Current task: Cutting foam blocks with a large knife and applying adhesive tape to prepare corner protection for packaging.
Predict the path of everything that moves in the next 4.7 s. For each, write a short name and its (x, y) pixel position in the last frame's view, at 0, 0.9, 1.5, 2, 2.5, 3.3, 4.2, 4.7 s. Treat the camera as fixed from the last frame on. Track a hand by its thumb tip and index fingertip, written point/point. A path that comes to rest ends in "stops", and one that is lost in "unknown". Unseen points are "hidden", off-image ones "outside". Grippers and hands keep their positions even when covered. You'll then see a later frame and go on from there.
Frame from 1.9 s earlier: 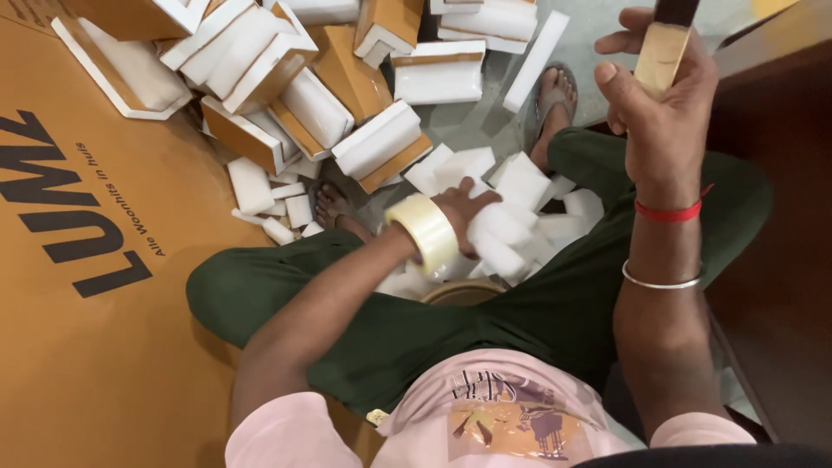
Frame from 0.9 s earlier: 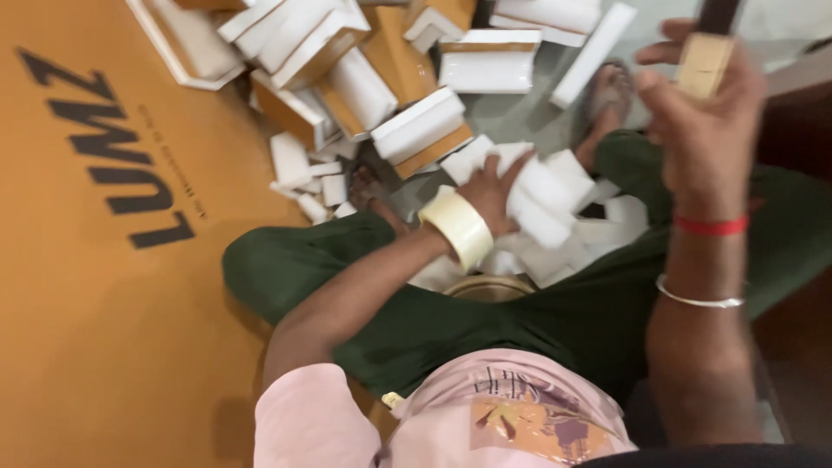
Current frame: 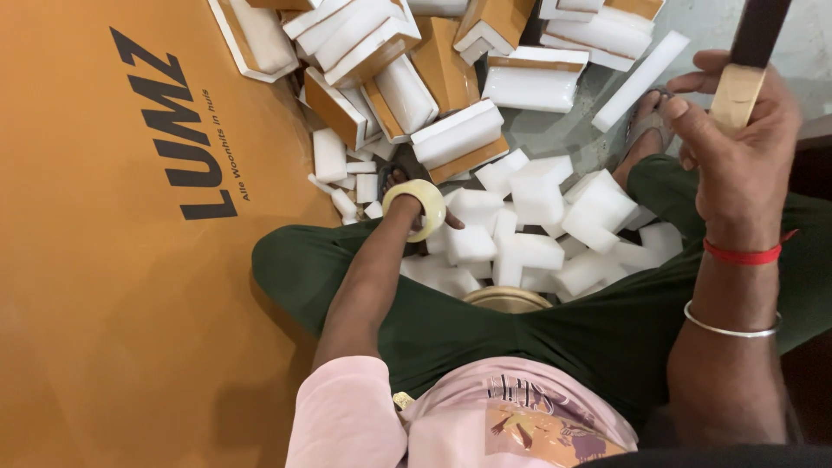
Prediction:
large knife with black blade and pale handle: (750, 58) (685, 49) (675, 39) outside (661, 78) (634, 103) (506, 77) (420, 111)
white foam corner piece: (472, 226) (460, 226) (461, 253) stops
left hand: (440, 218)/(416, 192) (452, 195)/(439, 161) (391, 121)/(377, 73) (338, 110)/(328, 86) (356, 134)/(348, 113) (364, 116)/(356, 114) (453, 37)/(459, 29) (414, 70)/(413, 62)
right hand: (672, 98)/(697, 62) (656, 95)/(636, 83) (664, 104)/(673, 104) (731, 20)/outside (677, 96)/(692, 97) (663, 121)/(682, 114) (526, 103)/(521, 118) outside

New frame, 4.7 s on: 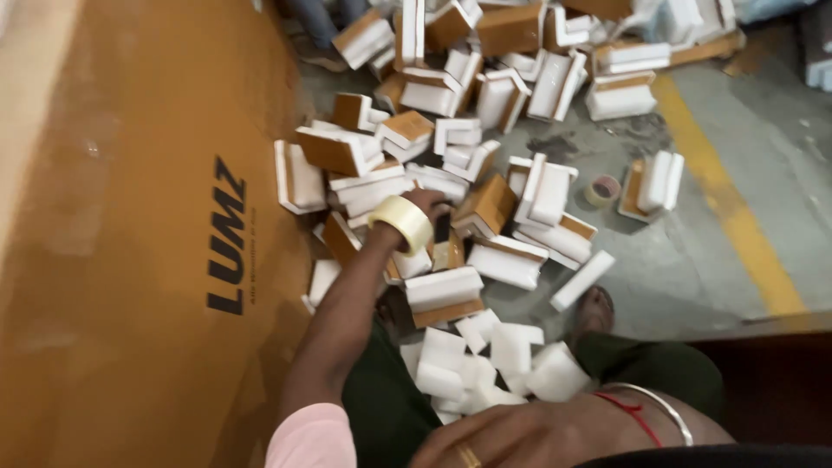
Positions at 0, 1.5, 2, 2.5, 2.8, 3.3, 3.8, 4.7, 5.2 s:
large knife with black blade and pale handle: (442, 237) (427, 242) (430, 240) (436, 240) (440, 244) (460, 246) (499, 254) (622, 316) (627, 320)
left hand: (446, 209)/(444, 204) (430, 215)/(425, 211) (433, 216)/(429, 211) (437, 218)/(435, 208) (439, 221)/(436, 211) (448, 218)/(447, 211) (472, 226)/(481, 223) (421, 246)/(420, 225) (419, 248)/(418, 228)
right hand: outside (612, 246)/(619, 253) (567, 328)/(496, 392) unknown

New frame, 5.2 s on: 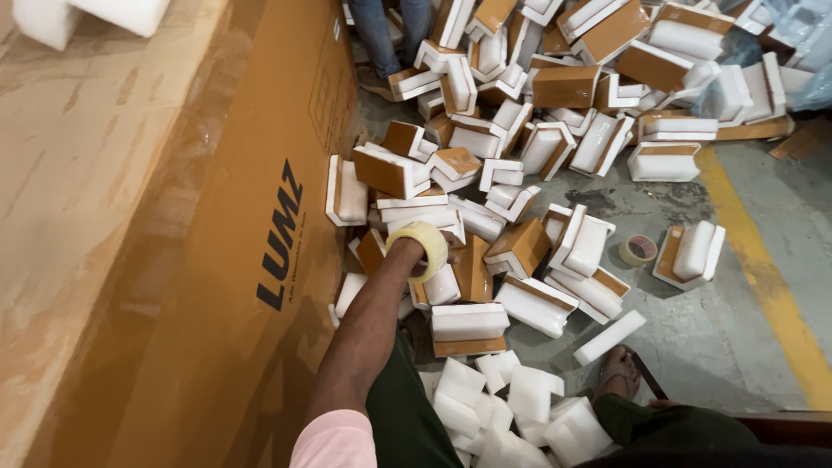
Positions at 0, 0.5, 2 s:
large knife with black blade and pale handle: (650, 370) (656, 374) (665, 407)

